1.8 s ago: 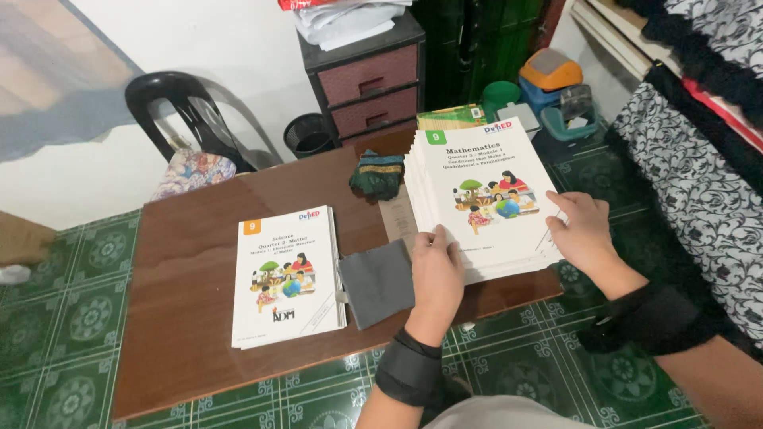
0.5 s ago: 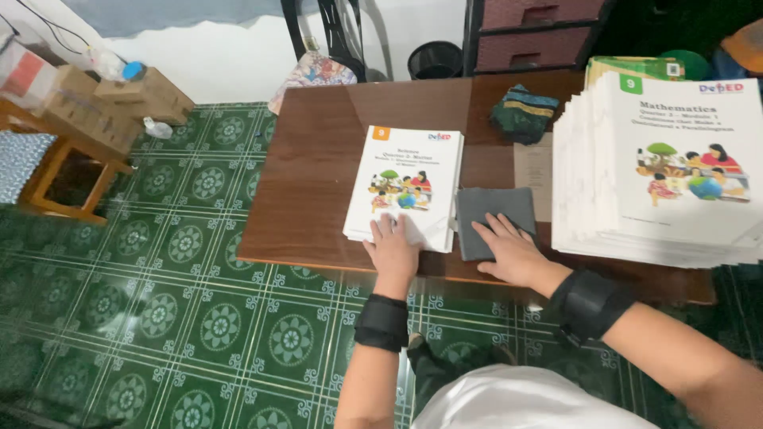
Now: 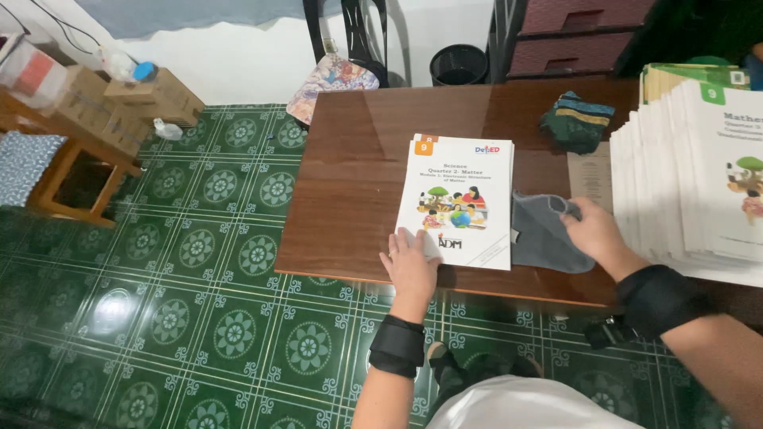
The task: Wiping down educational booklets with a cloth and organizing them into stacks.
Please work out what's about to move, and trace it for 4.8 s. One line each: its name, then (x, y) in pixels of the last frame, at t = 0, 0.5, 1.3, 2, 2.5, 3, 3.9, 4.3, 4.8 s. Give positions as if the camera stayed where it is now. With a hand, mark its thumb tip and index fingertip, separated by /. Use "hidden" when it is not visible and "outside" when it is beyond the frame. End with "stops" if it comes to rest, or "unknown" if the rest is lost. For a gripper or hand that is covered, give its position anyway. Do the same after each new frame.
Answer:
gray folded cloth: (548, 232) (549, 232) (465, 208) (476, 146) (466, 242) (534, 224) (463, 200) (418, 218) (428, 162)
Science 9 booklet with orange tab: (455, 201) (453, 198) (448, 192) (451, 197) (454, 196) (454, 201) (422, 216) (421, 206) (413, 206)
left hand: (439, 262)/(420, 231) (424, 254)/(406, 222) (417, 248)/(414, 222) (419, 250)/(414, 222) (418, 251)/(413, 224) (450, 261)/(453, 245) (405, 258)/(404, 271) (398, 258)/(400, 267) (396, 254)/(395, 265)
right hand: (561, 216)/(565, 205) (546, 231)/(549, 197) (434, 230)/(438, 199) (448, 162)/(458, 132) (468, 273)/(447, 245) (555, 244)/(544, 220) (473, 233)/(467, 200) (401, 258)/(393, 233) (406, 192)/(410, 165)

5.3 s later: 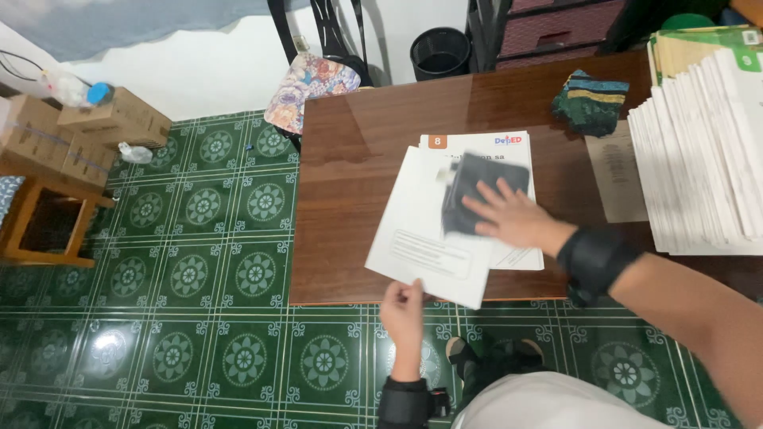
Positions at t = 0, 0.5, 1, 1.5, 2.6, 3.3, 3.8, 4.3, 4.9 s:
gray folded cloth: (484, 194) (501, 171) (533, 157) (533, 157) (533, 157) (533, 157) (533, 157) (533, 157) (502, 162)
Science 9 booklet with orange tab: (436, 225) (402, 165) (472, 206) (499, 162) (752, 121) (749, 116) stops
Edukasyon sa Pagpapakatao booklet with brown tab: (489, 179) (489, 179) (489, 179) (489, 179) (489, 179) (489, 179) (489, 179) (489, 179) (482, 195)
left hand: (417, 281)/(415, 293) (377, 270)/(371, 256) (509, 282)/(503, 270) (478, 235)/(450, 215) outside outside outside (601, 233)/(578, 214) (479, 235)/(462, 221)
right hand: (475, 229)/(465, 199) (484, 181)/(474, 165) (535, 232)/(530, 218) (598, 205)/(589, 176) outside outside outside (630, 222)/(613, 188) (487, 205)/(485, 183)

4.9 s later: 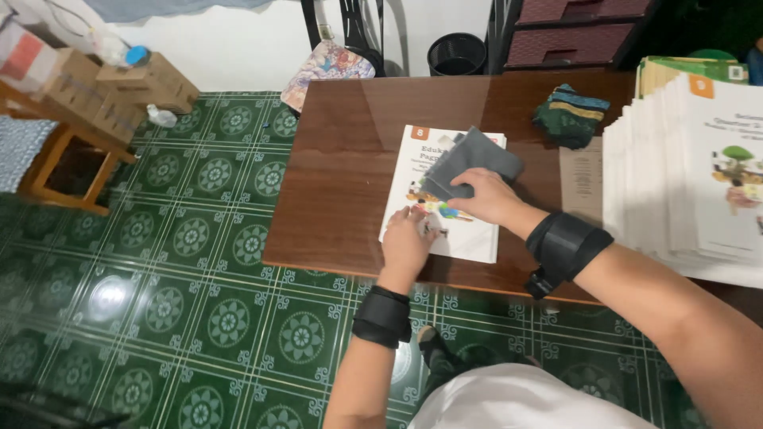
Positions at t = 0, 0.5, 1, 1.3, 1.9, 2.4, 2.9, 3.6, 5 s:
gray folded cloth: (472, 167) (445, 179) (417, 156) (477, 145) (480, 257) (533, 235) (530, 239) (534, 208) (400, 178)
Edukasyon sa Pagpapakatao booklet with brown tab: (444, 194) (448, 196) (448, 199) (450, 196) (448, 196) (447, 198) (442, 201) (437, 155) (433, 203)
left hand: (437, 233)/(424, 217) (429, 245)/(417, 211) (426, 245)/(418, 212) (428, 243)/(419, 211) (431, 246)/(427, 212) (449, 262)/(459, 244) (455, 269)/(457, 245) (422, 219)/(419, 218) (415, 259)/(400, 224)
right hand: (450, 206)/(454, 185) (424, 204)/(429, 171) (402, 178)/(402, 147) (462, 168)/(468, 136) (499, 281)/(475, 261) (556, 260)/(542, 234) (554, 262)/(542, 238) (549, 229)/(544, 203) (385, 205)/(383, 181)

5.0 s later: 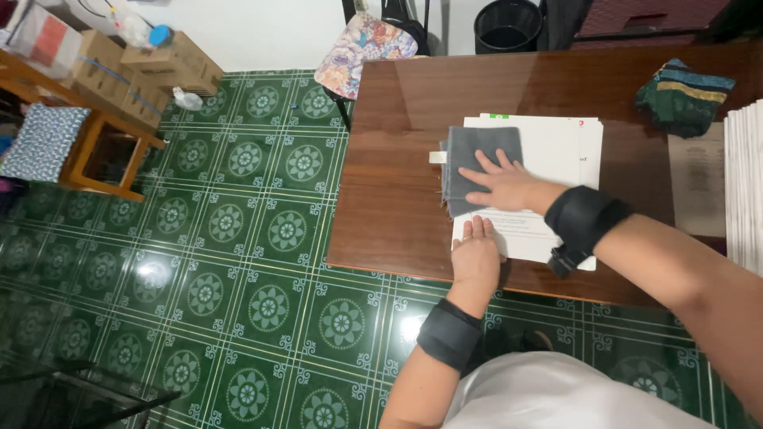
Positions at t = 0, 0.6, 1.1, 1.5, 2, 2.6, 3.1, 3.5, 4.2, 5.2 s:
gray folded cloth: (483, 168) (540, 146) (537, 144) (537, 140) (522, 199) (536, 143) (546, 125) (545, 198) (651, 211) (578, 186)
Edukasyon sa Pagpapakatao booklet with brown tab: (520, 194) (518, 187) (518, 187) (518, 187) (518, 187) (517, 185) (516, 191) (516, 185) (522, 190) (537, 193)
left hand: (501, 257)/(484, 219) (450, 200)/(449, 194) (438, 199)/(436, 178) (441, 194)/(435, 195) (444, 203)/(439, 159) (480, 234)/(482, 196) (482, 238)/(479, 201) (482, 229)/(480, 208) (549, 251)/(559, 228) (478, 236)/(457, 215)
right hand: (469, 200)/(462, 171) (508, 193)/(504, 161) (505, 208)/(496, 168) (506, 206)/(497, 167) (517, 238)/(503, 213) (501, 174)/(517, 140) (520, 151)/(526, 121) (545, 228)/(533, 195) (675, 239)/(664, 216) (594, 215)/(586, 189)

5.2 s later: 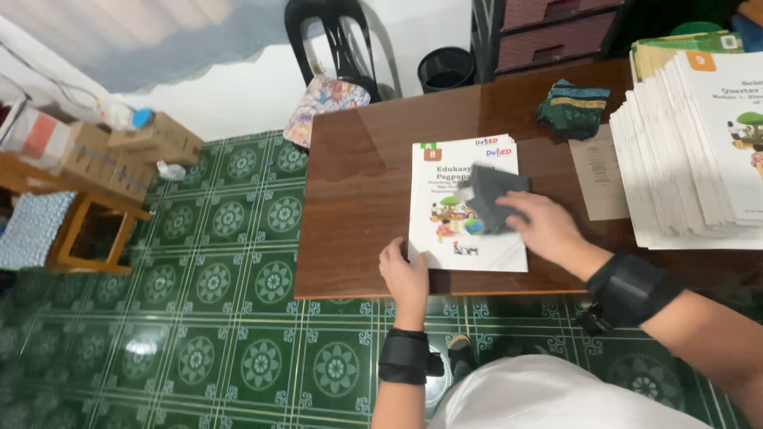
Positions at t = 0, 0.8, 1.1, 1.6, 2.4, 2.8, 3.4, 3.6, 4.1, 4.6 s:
gray folded cloth: (492, 199) (458, 153) (495, 164) (505, 204) (537, 192) stops
Edukasyon sa Pagpapakatao booklet with brown tab: (466, 210) (472, 203) (473, 203) (444, 212) (461, 141) (590, 123) outside outside (733, 125) (731, 129)
left hand: (420, 254)/(400, 238) (433, 249)/(422, 228) (445, 241)/(419, 221) (410, 245)/(385, 217) (404, 192)/(396, 167) (547, 177)/(532, 145) outside/(748, 126) outside (753, 161)/(728, 126) outside/(735, 110)
right hand: (510, 221)/(499, 200) (436, 177)/(434, 157) (469, 198)/(469, 170) (494, 239)/(485, 209) (495, 207)/(505, 170) (674, 193)/(693, 156) outside outside outside outside

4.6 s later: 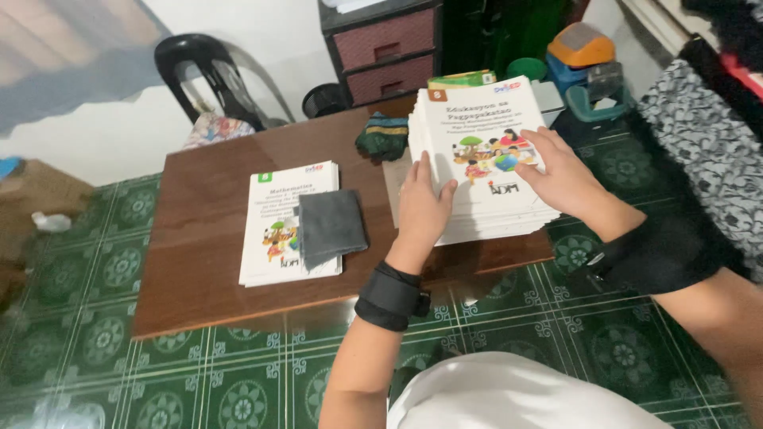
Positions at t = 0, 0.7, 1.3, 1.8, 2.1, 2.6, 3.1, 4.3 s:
gray folded cloth: (331, 226) (331, 226) (303, 248) (278, 256) (248, 219) (321, 187) (282, 274) (317, 229)
Mathematics 8 booklet with green tab: (287, 225) (287, 225) (299, 241) (318, 235) (328, 239) (323, 239) (313, 235) (258, 216)
left hand: (452, 183)/(417, 152) (315, 267)/(295, 247) (261, 295)/(240, 274) (257, 290)/(246, 269) (267, 295)/(254, 272) (262, 294)/(245, 271) (254, 293)/(240, 268) (199, 284)/(203, 274)
right hand: (519, 169)/(525, 133) (324, 268)/(308, 236) (292, 280)/(275, 239) (262, 277)/(250, 251) (231, 239)/(223, 216) (297, 206)/(303, 179) (290, 298)/(255, 282) (316, 238)/(303, 223)

